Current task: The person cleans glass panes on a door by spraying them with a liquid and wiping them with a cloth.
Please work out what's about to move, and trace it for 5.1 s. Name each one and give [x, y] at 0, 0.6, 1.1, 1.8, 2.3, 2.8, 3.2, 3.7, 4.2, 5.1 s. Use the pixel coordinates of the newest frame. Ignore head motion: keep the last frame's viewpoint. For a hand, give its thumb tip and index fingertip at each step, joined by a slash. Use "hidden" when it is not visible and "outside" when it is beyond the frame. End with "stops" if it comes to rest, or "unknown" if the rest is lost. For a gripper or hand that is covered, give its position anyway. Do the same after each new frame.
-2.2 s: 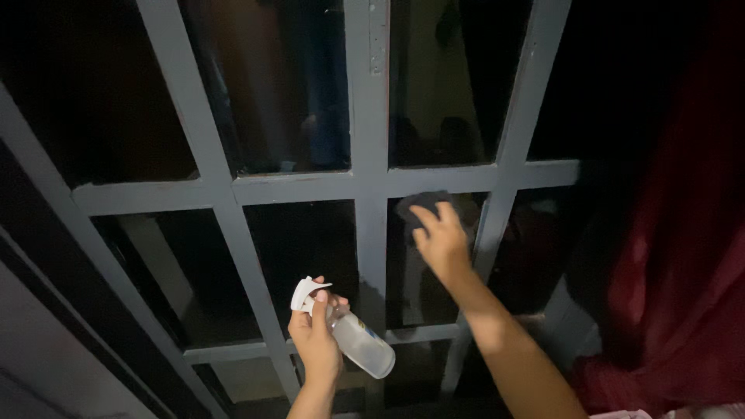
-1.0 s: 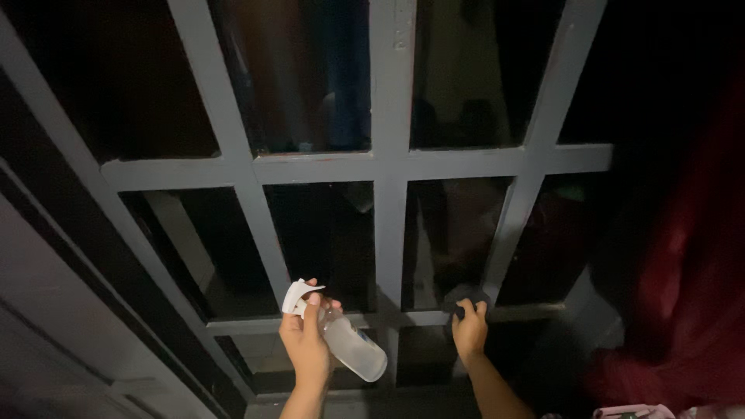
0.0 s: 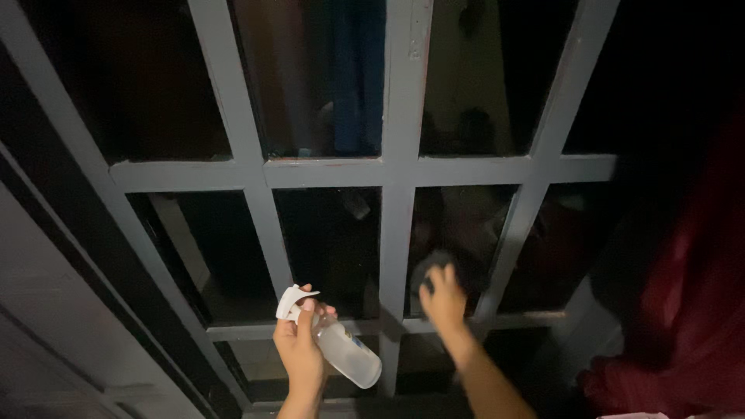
clear spray bottle with white trigger: [336, 345] [327, 358] [316, 348] [334, 343] [347, 343] [353, 346] [357, 347] [365, 343] [363, 346] [335, 350]
dark gray cloth: [435, 276] [420, 363] [459, 216] [423, 300] [443, 198] [426, 312] [428, 203] [518, 197] [471, 331] [411, 297]
left hand: [310, 301]/[311, 287] [300, 310]/[300, 298] [289, 306]/[291, 293] [309, 301]/[310, 288] [323, 299]/[324, 285] [330, 301]/[331, 288] [332, 302]/[332, 288] [342, 297]/[342, 284] [339, 302]/[340, 289] [309, 306]/[310, 291]
right hand: [424, 285]/[431, 272] [415, 351]/[419, 339] [464, 205]/[479, 192] [418, 314]/[413, 291] [421, 220]/[434, 184] [421, 327]/[410, 304] [427, 226]/[417, 197] [519, 211]/[522, 190] [470, 327]/[476, 313] [417, 282]/[425, 274]

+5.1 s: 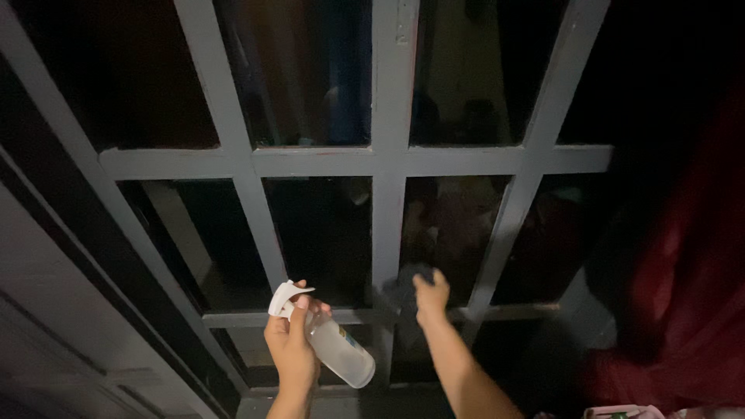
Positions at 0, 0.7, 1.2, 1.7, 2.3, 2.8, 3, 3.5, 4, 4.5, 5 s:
clear spray bottle with white trigger: [329, 341] [330, 343] [330, 344] [333, 344] [332, 342] [336, 336] [341, 338] [333, 345] [344, 329] [380, 294] [395, 302]
dark gray cloth: [409, 289] [428, 273] [443, 230] [424, 260] [477, 202] [434, 201] [427, 225] [426, 264] [443, 203] [437, 276] [445, 209]
left hand: [303, 297]/[305, 282] [306, 298]/[307, 285] [306, 299]/[307, 285] [307, 300]/[308, 285] [310, 298]/[311, 285] [313, 294]/[314, 280] [318, 294]/[319, 281] [312, 299]/[313, 287] [325, 280]/[326, 267] [354, 252]/[366, 240] [369, 255]/[379, 243]
right hand: [414, 274]/[423, 266] [423, 285]/[423, 263] [440, 233]/[443, 217] [410, 280]/[410, 249] [463, 204]/[476, 181] [414, 217]/[417, 187] [413, 245]/[412, 214] [419, 276]/[416, 251] [435, 216]/[436, 190] [430, 282]/[430, 258] [440, 218]/[442, 194]

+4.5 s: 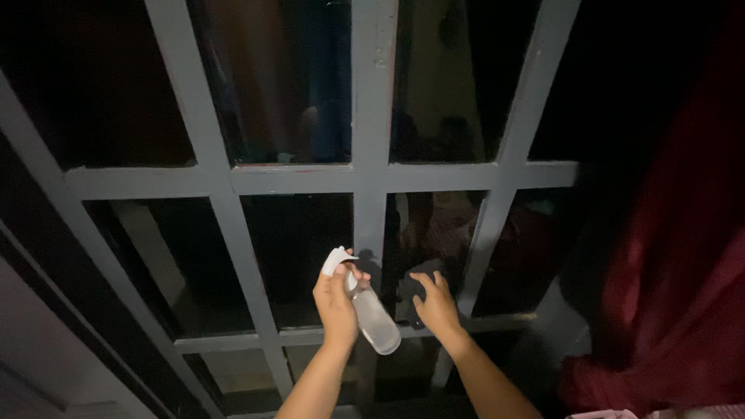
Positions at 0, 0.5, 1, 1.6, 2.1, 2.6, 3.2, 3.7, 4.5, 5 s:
clear spray bottle with white trigger: [367, 306] [381, 313] [387, 318] [359, 336] [329, 332] [295, 326] [269, 328] [293, 334] [335, 349] [324, 347]
dark gray cloth: [421, 287] [427, 222] [437, 263] [427, 247] [452, 216] [403, 216] [397, 278] [399, 284] [428, 268] [455, 205]
left hand: [341, 265]/[352, 253] [356, 268]/[365, 256] [357, 277]/[366, 264] [321, 296]/[330, 280] [294, 294]/[305, 280] [263, 285]/[276, 271] [243, 285]/[259, 273] [266, 291]/[280, 279] [300, 310]/[309, 294] [287, 309]/[297, 293]
right hand: [415, 294]/[415, 270] [423, 231]/[425, 207] [436, 265]/[439, 243] [421, 254]/[424, 234] [452, 204]/[466, 192] [396, 223]/[398, 201] [387, 276]/[391, 257] [403, 280]/[406, 260] [419, 276]/[422, 254] [445, 209]/[453, 188]

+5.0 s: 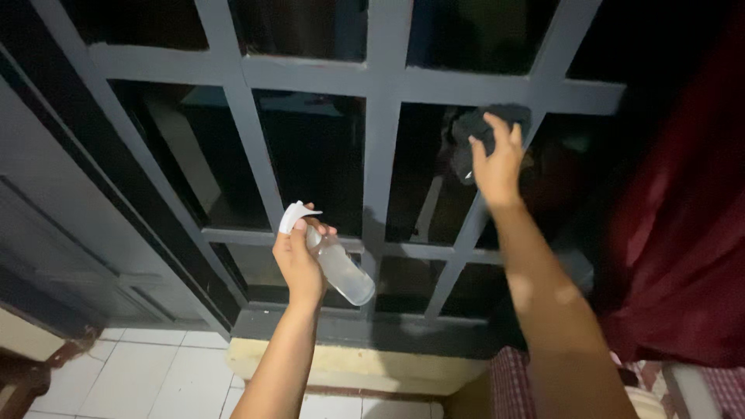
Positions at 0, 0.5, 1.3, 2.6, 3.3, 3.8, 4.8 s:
clear spray bottle with white trigger: [333, 258] [322, 262] [313, 262] [317, 264] [262, 270] [237, 264] [271, 261]
dark gray cloth: [487, 137] [426, 224] [417, 213] [447, 245] [402, 248] [429, 243] [389, 266]
left hand: [300, 219]/[312, 206] [291, 223]/[301, 209] [281, 223]/[291, 210] [286, 225]/[298, 213] [226, 230]/[239, 219] [204, 225]/[220, 215] [239, 224]/[251, 214]
right hand: [475, 141]/[488, 117] [421, 233]/[419, 213] [408, 221]/[408, 200] [443, 250]/[454, 239] [389, 256]/[390, 239] [428, 257]/[423, 247] [390, 271]/[388, 259]

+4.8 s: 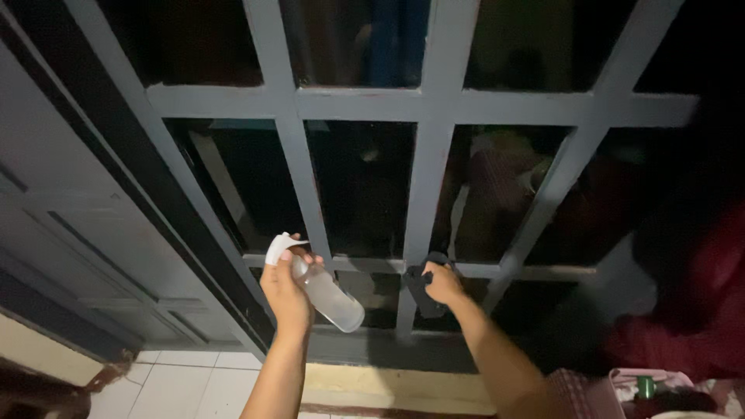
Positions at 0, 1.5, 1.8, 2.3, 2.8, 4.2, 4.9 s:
clear spray bottle with white trigger: [320, 287] [368, 295] [368, 298] [349, 297] [333, 288] [343, 284] [340, 292]
dark gray cloth: [427, 283] [507, 289] [489, 284] [440, 249] [460, 162] [539, 167] [481, 276]
left hand: [288, 252]/[298, 240] [334, 258]/[343, 245] [334, 260]/[344, 247] [314, 259]/[323, 245] [300, 249]/[311, 236] [310, 245]/[321, 232] [308, 254]/[318, 240]
right hand: [429, 289]/[425, 276] [503, 297]/[496, 281] [477, 289]/[478, 273] [443, 232]/[451, 216] [464, 156]/[477, 134] [539, 171]/[556, 153] [478, 280]/[488, 266]

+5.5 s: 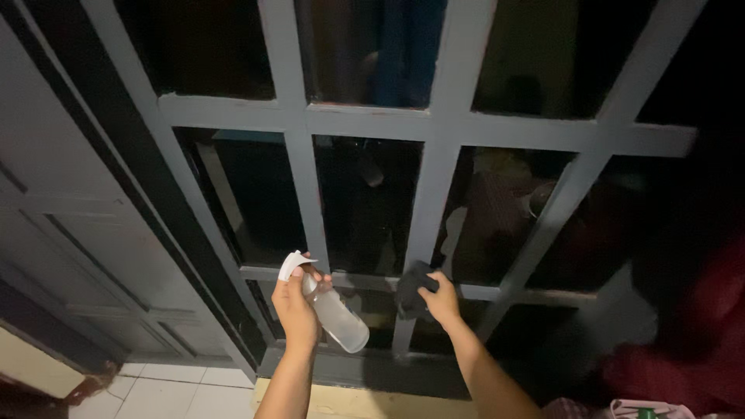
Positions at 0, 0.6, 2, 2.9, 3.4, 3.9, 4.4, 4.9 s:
clear spray bottle with white trigger: [328, 307] [288, 298] [289, 302] [287, 304] [281, 311] [277, 314] [264, 313] [290, 306]
dark gray cloth: [416, 290] [395, 198] [412, 179] [371, 200] [372, 264] [361, 176] [411, 167] [410, 225]
left hand: [298, 267]/[309, 256] [260, 259]/[273, 248] [265, 263]/[278, 253] [261, 266]/[273, 254] [254, 274]/[266, 263] [248, 277]/[260, 267] [233, 276]/[245, 267] [264, 268]/[277, 258]
right hand: [419, 286]/[426, 276] [392, 206]/[390, 185] [400, 186]/[411, 158] [368, 219]/[354, 186] [371, 277]/[358, 254] [364, 191]/[346, 165] [411, 179]/[396, 151] [406, 232]/[408, 202]

